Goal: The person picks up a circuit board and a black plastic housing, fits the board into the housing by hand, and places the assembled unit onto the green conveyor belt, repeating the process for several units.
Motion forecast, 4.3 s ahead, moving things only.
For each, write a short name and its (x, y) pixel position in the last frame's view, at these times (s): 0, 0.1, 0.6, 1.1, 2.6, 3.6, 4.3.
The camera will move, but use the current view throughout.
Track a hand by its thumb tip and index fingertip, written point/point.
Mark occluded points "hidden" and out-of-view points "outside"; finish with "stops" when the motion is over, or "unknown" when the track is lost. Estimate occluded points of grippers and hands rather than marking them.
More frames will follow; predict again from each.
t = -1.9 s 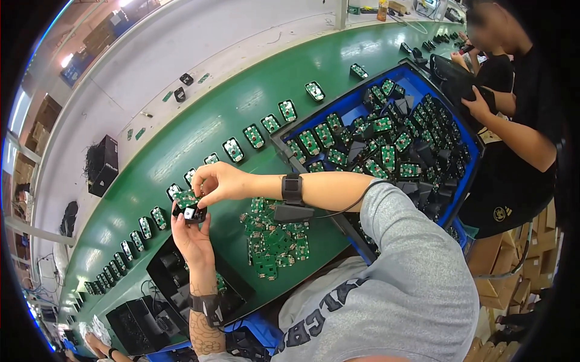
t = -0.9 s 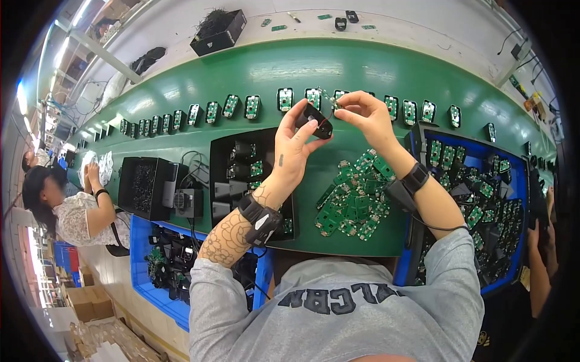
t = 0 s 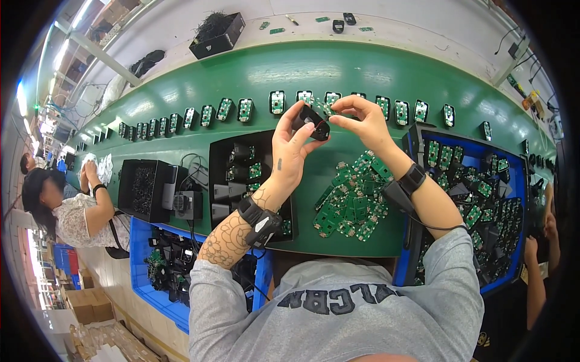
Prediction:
black plastic housing: (313, 123) (310, 123) (311, 122) (315, 124) (316, 136) (317, 131) (320, 132)
green circuit board: (322, 108) (317, 112) (314, 117) (314, 119) (320, 136) (324, 125) (327, 133)
left hand: (311, 124)/(303, 103) (309, 124)/(300, 103) (312, 129)/(302, 100) (315, 128)/(309, 103) (311, 130)/(308, 103) (329, 147)/(314, 104) (327, 144)/(328, 116)
right hand: (333, 121)/(333, 109) (331, 127)/(331, 114) (326, 134)/(330, 120) (327, 134)/(328, 121) (328, 151)/(327, 128) (324, 138)/(327, 130) (330, 131)/(328, 121)

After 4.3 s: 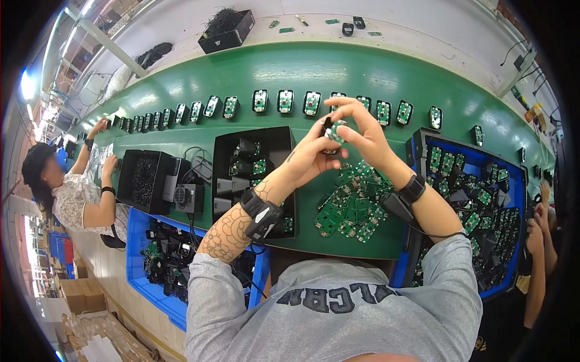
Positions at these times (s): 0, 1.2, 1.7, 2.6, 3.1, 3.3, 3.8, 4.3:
green circuit board: (335, 133) (333, 124) (330, 121) (328, 126) (330, 131) stops
left hand: (335, 144)/(337, 117) (337, 138)/(326, 106) (319, 119)/(325, 115) (321, 131)/(321, 101) (319, 125)/(324, 103) (319, 124)/(328, 103) (317, 126)/(328, 105) (327, 149)/(324, 103)
right hand: (339, 132)/(337, 122) (340, 126)/(332, 105) (338, 135)/(333, 116) (342, 138)/(340, 103) (336, 147)/(330, 113) (336, 148)/(330, 112) (338, 153)/(326, 116) (337, 150)/(327, 111)

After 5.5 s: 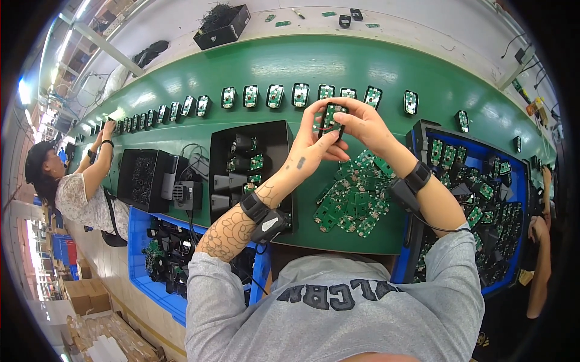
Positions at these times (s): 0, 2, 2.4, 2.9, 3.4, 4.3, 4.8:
black plastic housing: (332, 122) (324, 118) (326, 123) (327, 125) (327, 126) (334, 126) (334, 140)
left hand: (335, 133)/(325, 102) (332, 140)/(320, 101) (325, 122)/(321, 110) (332, 133)/(329, 113) (333, 134)/(328, 114) (340, 136)/(328, 111) (343, 153)/(332, 114)
right hand: (337, 115)/(326, 102) (331, 137)/(324, 134) (342, 121)/(342, 123) (342, 132)/(347, 132) (343, 132)/(349, 133) (343, 129)/(345, 129) (360, 143)/(362, 141)

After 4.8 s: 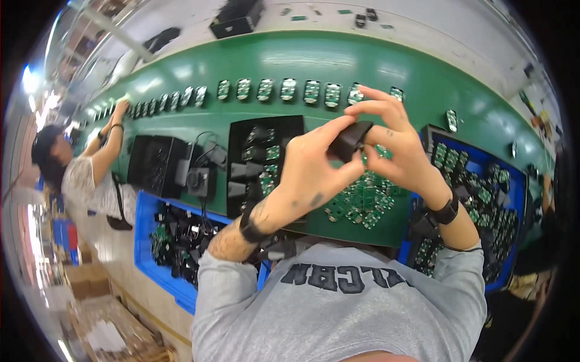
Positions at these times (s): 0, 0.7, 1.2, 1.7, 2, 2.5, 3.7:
black plastic housing: (350, 141) (359, 145) (337, 138) (307, 162) (305, 167) (302, 180) (302, 163)
green circuit board: hidden (368, 151) hidden hidden hidden (302, 179) (307, 156)
left hand: (357, 153)/(350, 117) (362, 172)/(358, 130) (373, 163)/(363, 119) (361, 163)/(348, 128) (348, 176)/(338, 133) (331, 167)/(341, 173) (356, 170)/(340, 128)
right hand: (373, 146)/(375, 144) (380, 166)/(385, 165) (381, 156)/(379, 150) (369, 145)/(360, 136) (363, 156)/(365, 155) (362, 177)/(350, 167) (364, 149)/(362, 144)

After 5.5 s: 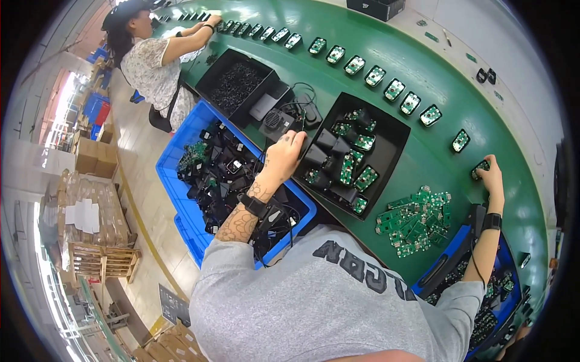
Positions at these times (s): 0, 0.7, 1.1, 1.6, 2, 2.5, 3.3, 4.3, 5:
black plastic housing: (295, 129) (314, 111) (439, 130) (438, 185) (438, 208) (446, 216) (452, 218) (469, 216) (473, 213)
green circuit board: hidden (309, 108) (351, 116) (421, 149) (427, 165) (439, 193) (447, 191) (466, 178) (471, 173)
left hand: (300, 154)/(305, 135) (306, 120)/(303, 106) (326, 129)/(330, 106) (386, 156)/(396, 132) (381, 182)/(393, 170) (375, 191)/(390, 183) (400, 173)/(399, 172) (436, 165)/(436, 164) (440, 166)/(438, 164)
right hand: (480, 172)/(486, 160) (479, 167)/(484, 159) (475, 151)/(476, 139) (404, 163)/(397, 138) (414, 169)/(415, 153) (425, 182)/(424, 173) (427, 178)/(426, 170) (443, 172)/(442, 152) (448, 167)/(446, 160)

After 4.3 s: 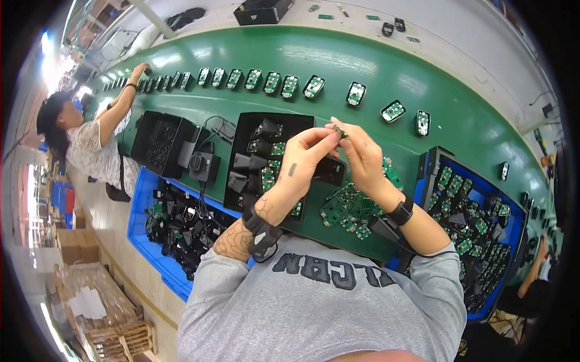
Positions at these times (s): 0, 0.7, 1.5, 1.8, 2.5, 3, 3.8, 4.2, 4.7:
black plastic housing: (329, 170) (338, 163) (338, 172) (343, 183) (312, 209) (304, 189) (294, 164) (350, 158) (220, 138)
green circuit board: (340, 132) (349, 123) (355, 124) (366, 120) (386, 115) (386, 118) (422, 101) stops
small black socket insert: hidden hidden hidden hidden (329, 162) (256, 182) (297, 132) (363, 118) (226, 106)
left hand: (335, 136)/(338, 135) (345, 135)/(343, 134) (349, 137)/(348, 127) (352, 148)/(352, 146) (322, 173)/(334, 134) (249, 184)/(250, 172) (299, 126)/(306, 126) (371, 128)/(371, 112) (226, 109)/(230, 101)
right hand: (345, 139)/(335, 121) (352, 132)/(348, 125) (365, 121)/(346, 118) (377, 118)/(359, 111) (390, 115)/(377, 108) (391, 118)/(377, 112) (424, 102)/(415, 93) stops

